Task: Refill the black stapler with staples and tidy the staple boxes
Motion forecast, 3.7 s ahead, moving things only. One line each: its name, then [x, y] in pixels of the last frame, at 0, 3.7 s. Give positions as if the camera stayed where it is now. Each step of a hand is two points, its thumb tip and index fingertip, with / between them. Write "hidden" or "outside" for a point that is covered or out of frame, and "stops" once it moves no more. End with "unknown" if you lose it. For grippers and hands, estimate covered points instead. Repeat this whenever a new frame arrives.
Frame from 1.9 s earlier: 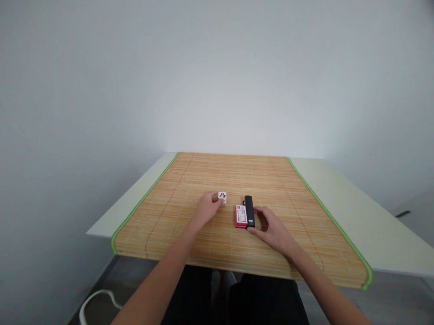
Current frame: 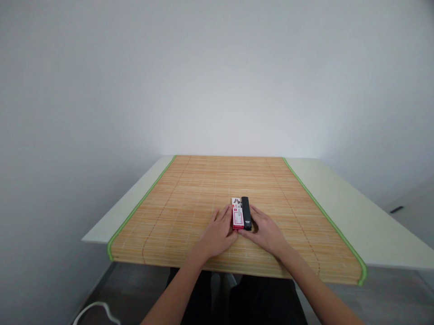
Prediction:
small white staple box: [237, 201] [287, 203]
red and white staple box: [238, 218] [296, 219]
black stapler: [246, 213] [304, 214]
left hand: [237, 233]/[240, 209] [279, 209]/[273, 204]

